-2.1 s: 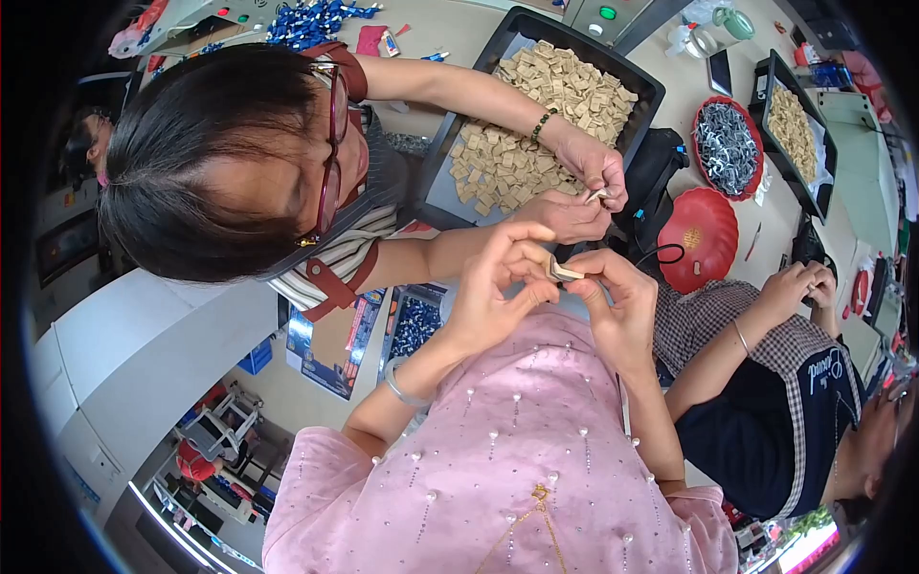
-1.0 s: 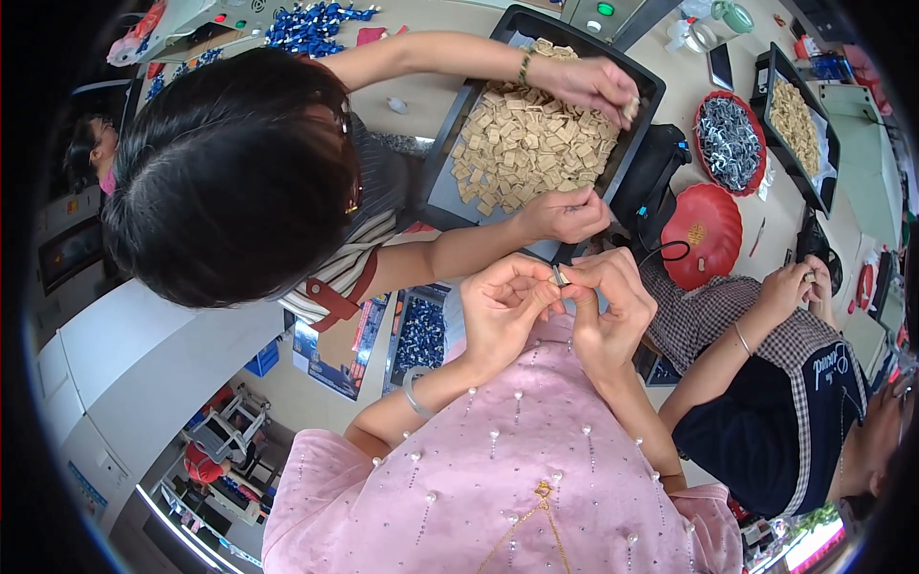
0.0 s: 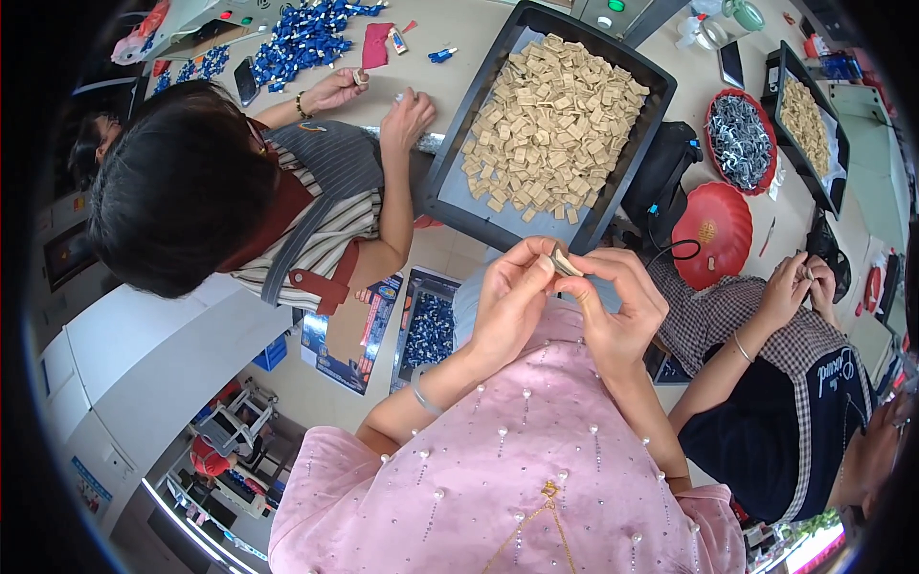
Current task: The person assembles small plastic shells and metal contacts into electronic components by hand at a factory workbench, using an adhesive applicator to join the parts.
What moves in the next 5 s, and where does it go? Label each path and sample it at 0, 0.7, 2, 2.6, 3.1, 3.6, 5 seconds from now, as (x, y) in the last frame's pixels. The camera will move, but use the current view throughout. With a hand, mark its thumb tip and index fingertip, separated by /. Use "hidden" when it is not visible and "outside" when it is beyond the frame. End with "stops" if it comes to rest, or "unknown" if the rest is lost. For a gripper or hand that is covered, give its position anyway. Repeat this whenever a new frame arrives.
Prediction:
small beige plastic shell assembly: (564, 264) (554, 261) (506, 260) (489, 268) (478, 280) (489, 277) (529, 266)
left hand: (547, 256)/(561, 253) (535, 241)/(560, 252) (486, 240)/(516, 258) (466, 248)/(491, 258) (463, 263)/(481, 271) (478, 262)/(490, 271) (515, 251)/(523, 264)
right hand: (566, 280)/(580, 260) (547, 277)/(569, 270) outside (614, 190)/(634, 172) (566, 198)/(579, 171) (565, 184)/(581, 152) (538, 265)/(530, 241)

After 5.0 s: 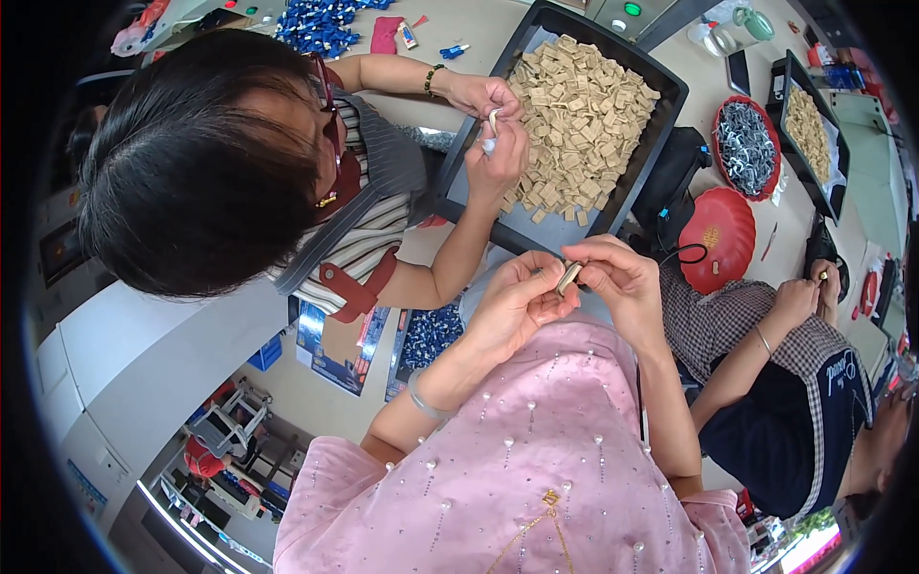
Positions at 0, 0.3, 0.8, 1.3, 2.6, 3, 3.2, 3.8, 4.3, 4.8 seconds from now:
small beige plastic shell assembly: (569, 276) (568, 277) (574, 288) (566, 259) (554, 259) (555, 278) (552, 281) (540, 281) (552, 264) (631, 240)
left hand: (555, 260)/(561, 273) (556, 262)/(553, 263) (568, 273)/(558, 265) (559, 269)/(552, 252) (552, 258)/(548, 244) (557, 271)/(550, 258) (555, 275)/(549, 261) (535, 268)/(537, 259) (545, 253)/(544, 246) (618, 220)/(623, 221)
right hand: (579, 274)/(570, 250) (575, 271)/(568, 255) (578, 280)/(577, 272) (576, 267)/(584, 244) (566, 271)/(575, 264) (561, 294)/(575, 291) (560, 296)/(573, 296) (551, 298)/(569, 301) (564, 286)/(582, 286) (756, 253)/(778, 249)

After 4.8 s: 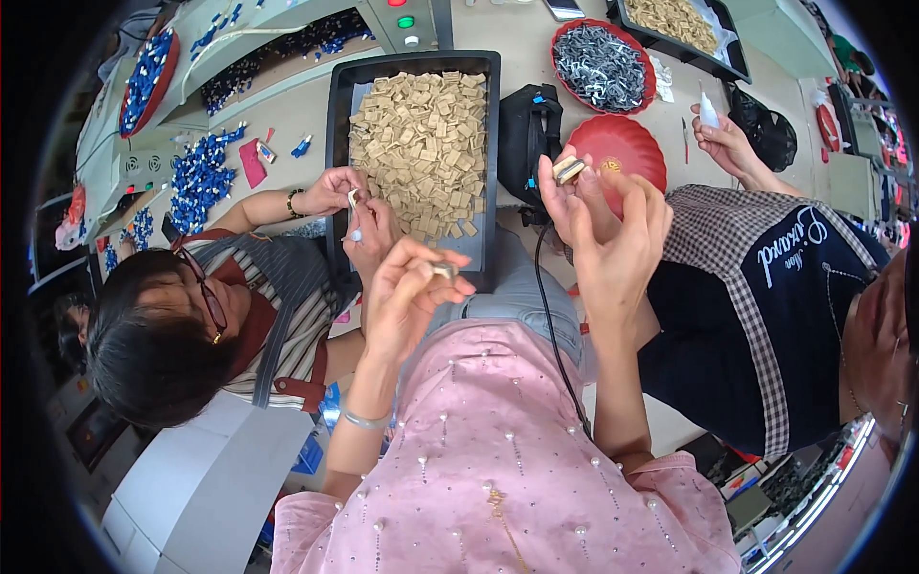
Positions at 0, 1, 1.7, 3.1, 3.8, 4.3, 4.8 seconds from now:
small beige plastic shell assembly: (444, 270) (486, 192) (423, 260) hidden (425, 293) (425, 283) hidden
beige plastic shell with gray insert: (569, 169) (548, 196) (482, 235) (477, 273) (477, 262) (478, 268) (473, 273)
left hand: (421, 262)/(430, 258) (539, 190)/(533, 190) (482, 253)/(464, 223) (467, 273)/(467, 263) (472, 277)/(458, 255) (465, 273)/(461, 259) (464, 285)/(455, 267)
right hand: (586, 201)/(609, 180) (561, 217)/(556, 166) (490, 242)/(492, 226) (497, 264)/(485, 262) (482, 262)/(486, 260) (484, 269)/(486, 257) (482, 277)/(486, 264)

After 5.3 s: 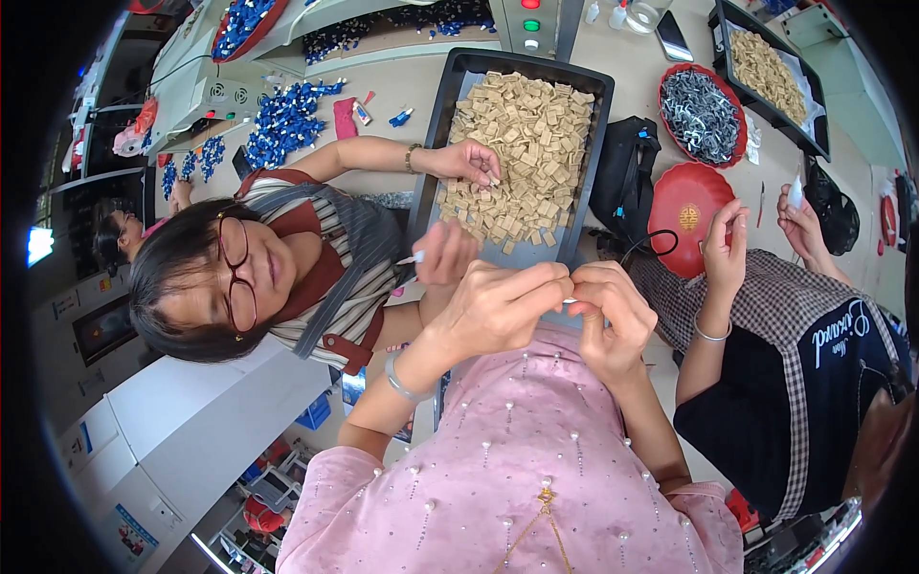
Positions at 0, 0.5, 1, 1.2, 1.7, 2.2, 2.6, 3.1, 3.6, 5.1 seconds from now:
beige plastic shell with gray insert: (569, 300) (570, 299) (570, 297) (573, 297) (576, 289) (575, 286) (581, 283) (582, 289) (575, 287) (548, 278)
left hand: (542, 296)/(553, 292) (549, 293)/(564, 284) (555, 292)/(566, 286) (554, 292)/(569, 287) (561, 287)/(560, 282) (559, 287)/(559, 278) (567, 290)/(566, 274) (559, 295)/(563, 291) (556, 292)/(560, 291) (545, 292)/(537, 270)
right hand: (583, 300)/(580, 290) (585, 302)/(579, 291) (586, 301)/(579, 290) (585, 303)/(581, 293) (575, 288)/(587, 271) (581, 289)/(589, 263) (579, 287)/(589, 265) (578, 294)/(587, 276) (572, 295)/(584, 274) (562, 280)/(568, 269)

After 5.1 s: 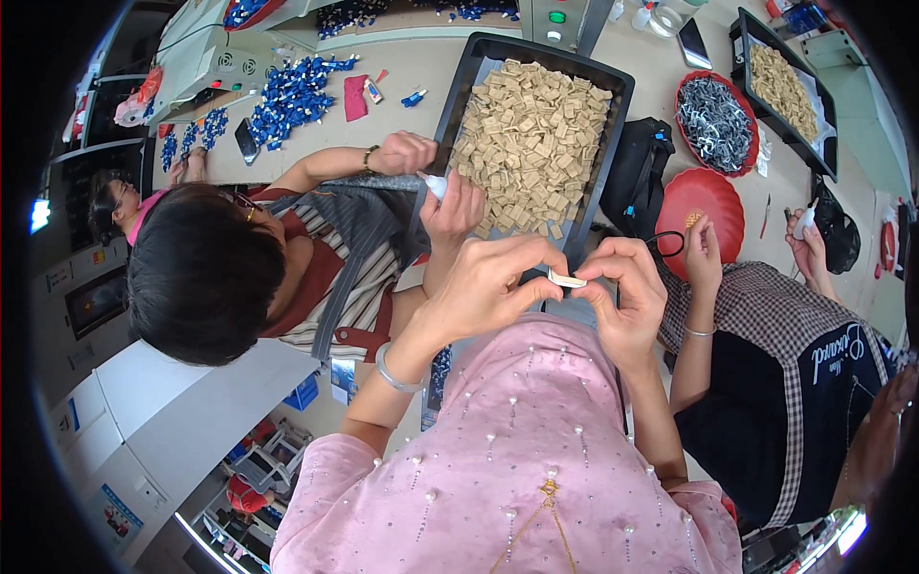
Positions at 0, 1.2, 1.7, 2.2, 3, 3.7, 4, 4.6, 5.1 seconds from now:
small beige plastic shell assembly: hidden hidden (505, 296) (514, 290) (523, 316) hidden hidden hidden hidden
beige plastic shell with gray insert: (566, 280) (559, 303) (559, 292) (561, 276) (547, 289) (546, 277) (549, 277) (548, 278) (602, 273)
left hand: (562, 293)/(556, 270) (543, 298)/(544, 297) (550, 296)/(549, 280) (556, 283)/(552, 275) (571, 308)/(562, 272) (535, 281)/(561, 263) (534, 272)/(557, 272) (540, 268)/(559, 271) (582, 252)/(594, 247)
right hand: (579, 282)/(586, 271) (567, 299)/(568, 303) (559, 303)/(571, 295) (561, 291)/(573, 275) (557, 291)/(566, 294) (545, 290)/(576, 270) (540, 291)/(578, 272) (541, 294)/(572, 278) (616, 283)/(610, 253)

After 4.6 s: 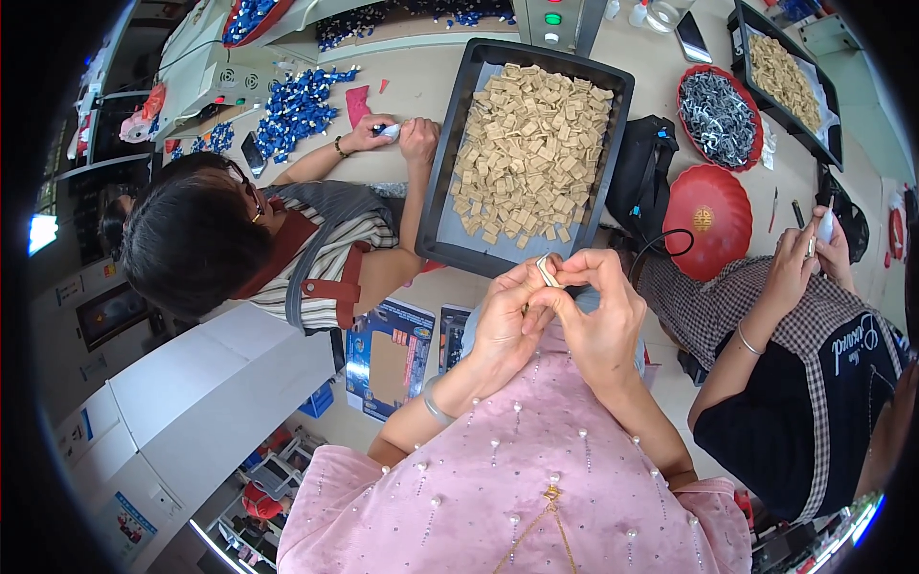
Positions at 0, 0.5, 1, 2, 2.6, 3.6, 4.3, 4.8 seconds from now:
beige plastic shell with gray insert: (547, 273) (604, 266) (612, 279) (610, 261) (612, 269) (598, 269) stops
left hand: (539, 262)/(559, 265) (581, 240)/(595, 237) (605, 262)/(611, 259) (607, 275)/(603, 235) (604, 282)/(601, 243) (589, 274)/(599, 238) (587, 279)/(584, 238) (586, 271)/(594, 229)
right hand: (540, 288)/(572, 270) (619, 274)/(613, 245) (632, 271)/(629, 243) (619, 272)/(659, 239) (617, 280)/(662, 248) (636, 277)/(651, 245) (631, 263)/(620, 255) (634, 253)/(618, 242)

